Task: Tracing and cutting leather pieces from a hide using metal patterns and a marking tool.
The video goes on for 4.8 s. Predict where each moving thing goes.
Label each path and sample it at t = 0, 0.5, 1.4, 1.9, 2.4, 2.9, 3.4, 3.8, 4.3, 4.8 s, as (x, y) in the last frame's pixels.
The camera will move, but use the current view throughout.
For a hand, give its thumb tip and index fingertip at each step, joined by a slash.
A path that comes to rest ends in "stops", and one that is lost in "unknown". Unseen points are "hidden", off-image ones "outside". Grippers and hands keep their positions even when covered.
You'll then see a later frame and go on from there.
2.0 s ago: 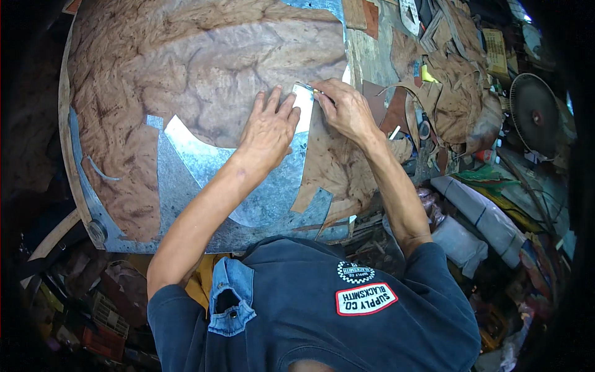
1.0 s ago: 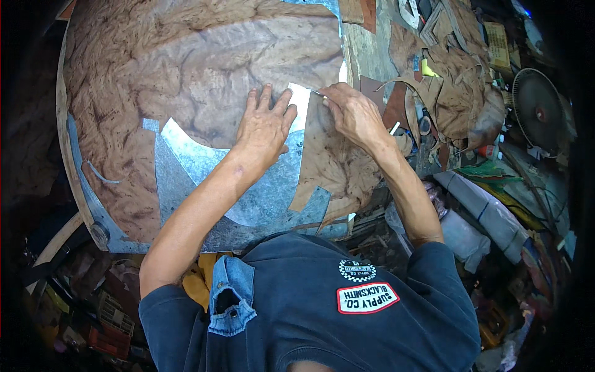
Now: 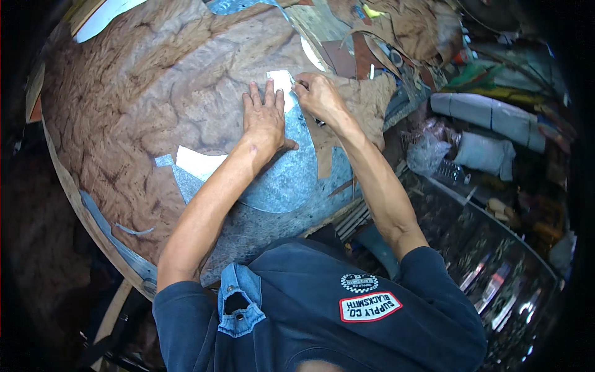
curved metal pattern: (274, 177) (274, 177) (274, 177) (278, 175) (299, 178) (204, 70) (199, 69) (205, 69) (202, 75) (202, 75)
metal-handled cutting knife: (301, 86) (316, 143) (309, 183) (316, 175) (362, 183) (272, 90) (266, 85) (278, 87) (288, 114) (305, 161)
curved brown leather piece: hidden hidden hidden hidden (256, 218) (280, 198) (244, 188) (227, 278) (179, 270) (175, 258)
left hand: (292, 149)/(277, 90) (292, 148)/(277, 87) (282, 205)/(272, 175) (254, 227)/(243, 212) (278, 223)/(283, 213) (282, 227)/(292, 223) (252, 229)/(264, 239) (224, 303)/(225, 299) (184, 295)/(184, 285) (186, 288)/(189, 280)
right hand: (296, 87)/(299, 80) (315, 146)/(316, 140) (328, 200)/(329, 193) (324, 195)/(323, 191) (351, 202)/(353, 200) (249, 82)/(248, 83) (238, 88)/(238, 90) (238, 87)/(245, 95) (245, 124)/(261, 125) (276, 185)/(283, 175)

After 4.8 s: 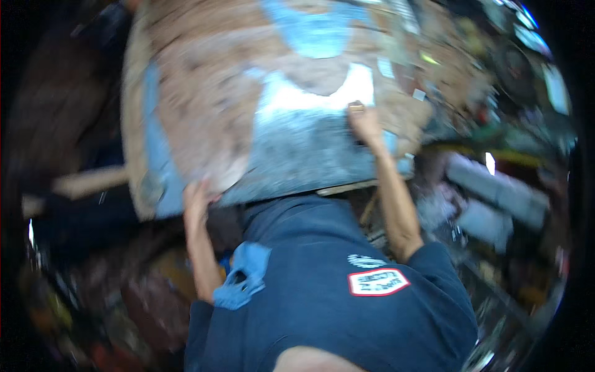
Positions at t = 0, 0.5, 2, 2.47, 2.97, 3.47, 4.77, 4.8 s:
metal-handled cutting knife: (357, 113) (363, 98) (336, 95) stops
curved brown leather piece: (212, 144) (212, 134) (208, 152) (197, 162) (190, 162) (191, 159) (193, 152) (192, 153)
white marking pen: (418, 94) (418, 94) (324, 113) (274, 113) (269, 114) (272, 116) (280, 104) (279, 105)
left hand: (203, 180)/(208, 179) (201, 172)/(188, 184) (260, 122)/(239, 114) (246, 132)/(229, 122) (240, 134)/(224, 121) (242, 133)/(228, 120) (238, 122)/(234, 111) (238, 123)/(234, 111)
right hand: (342, 106)/(345, 107) (373, 100)/(378, 87) (319, 113)/(310, 122) (263, 115)/(258, 115) (256, 116)/(254, 113) (258, 117)/(256, 114) (272, 104)/(268, 104) (271, 104)/(268, 104)

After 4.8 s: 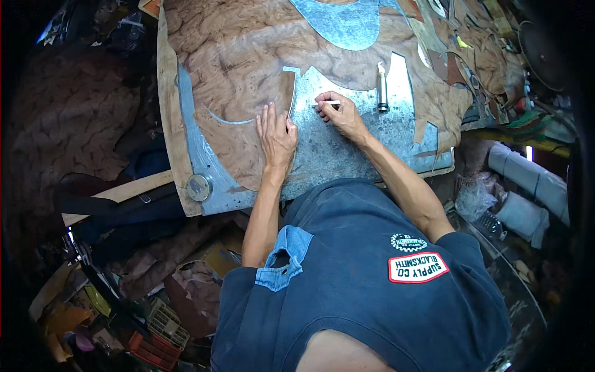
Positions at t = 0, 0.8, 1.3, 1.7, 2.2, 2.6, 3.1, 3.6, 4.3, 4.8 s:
curved brown leather piece: (244, 151) (242, 151) (242, 151) (242, 151) (242, 151) (242, 151) (242, 151) (240, 151) (237, 150) (264, 156)
white marking pen: (328, 102) (325, 102) (305, 101) (300, 107) (297, 106) (300, 107) (305, 106) (303, 103) (325, 96) (352, 140)
left hand: (288, 121)/(284, 110) (297, 122)/(283, 110) (296, 122)/(282, 111) (293, 123)/(280, 112) (293, 124)/(280, 113) (292, 123)/(279, 111) (290, 122)/(280, 114) (279, 121)/(276, 112) (277, 121)/(270, 109) (263, 133)/(255, 119)
right hand: (320, 103)/(317, 102) (318, 103)/(314, 101) (298, 104)/(297, 103) (294, 110)/(293, 110) (293, 110)/(293, 110) (293, 108)/(292, 106) (296, 108)/(295, 109) (295, 105)/(292, 106) (312, 99)/(313, 104) (345, 135)/(344, 149)

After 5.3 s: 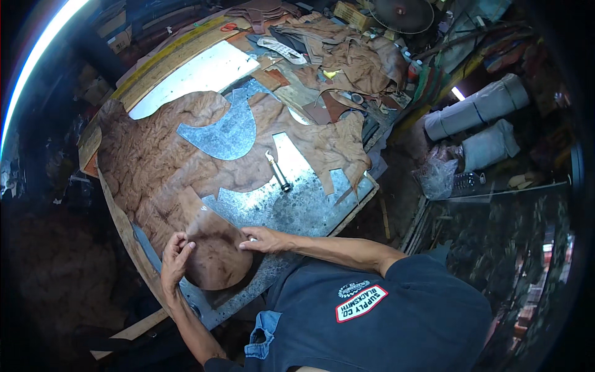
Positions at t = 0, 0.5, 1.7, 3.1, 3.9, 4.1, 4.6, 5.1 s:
curved metal pattern: (228, 135) (228, 135) (228, 135) (228, 135) (228, 135) (228, 135) (228, 135) (262, 174)
metal-handled cutting knife: (278, 173) (278, 173) (278, 173) (326, 109) (324, 125) (338, 141) (368, 178) (303, 170)
curved brown leather piece: (216, 251) (242, 162) hidden (299, 77) stops
curved brown leather piece: (219, 265) (244, 175) hidden hidden hidden hidden hidden hidden
white marking pen: (251, 238) hidden (322, 93) (324, 103) stops
large brown leather hide: (167, 163) (167, 163) (167, 163) (167, 163) (177, 172) (185, 186) (201, 202) (225, 201)
left hand: (195, 246)/(191, 241) (209, 193)/(199, 186) (244, 204)/(232, 197) (230, 213)/(219, 210) (171, 250)/(168, 249) (177, 266)/(172, 264) (185, 285)/(171, 288) (264, 196)/(238, 189)
right hand: (241, 250)/(233, 239) (261, 138)/(245, 130) (323, 92)/(320, 88) (324, 108)/(320, 101) (320, 128)/(319, 122) (332, 147)/(332, 141) (360, 179)/(358, 171) (282, 148)/(285, 144)

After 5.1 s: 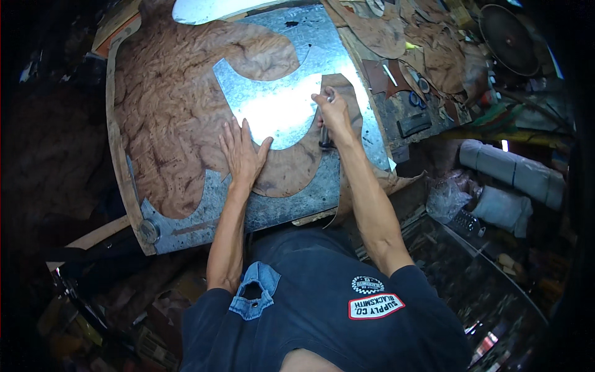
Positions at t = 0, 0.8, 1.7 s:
curved metal pattern: (277, 110) (464, 135) (296, 89)
metal-handled cutting knife: (325, 128) (482, 190) (297, 93)
left hand: (267, 139)/(241, 119) (365, 138)/(355, 110) (215, 188)/(211, 180)
right hand: (314, 94)/(319, 91) (499, 164)/(498, 163) (278, 98)/(275, 73)

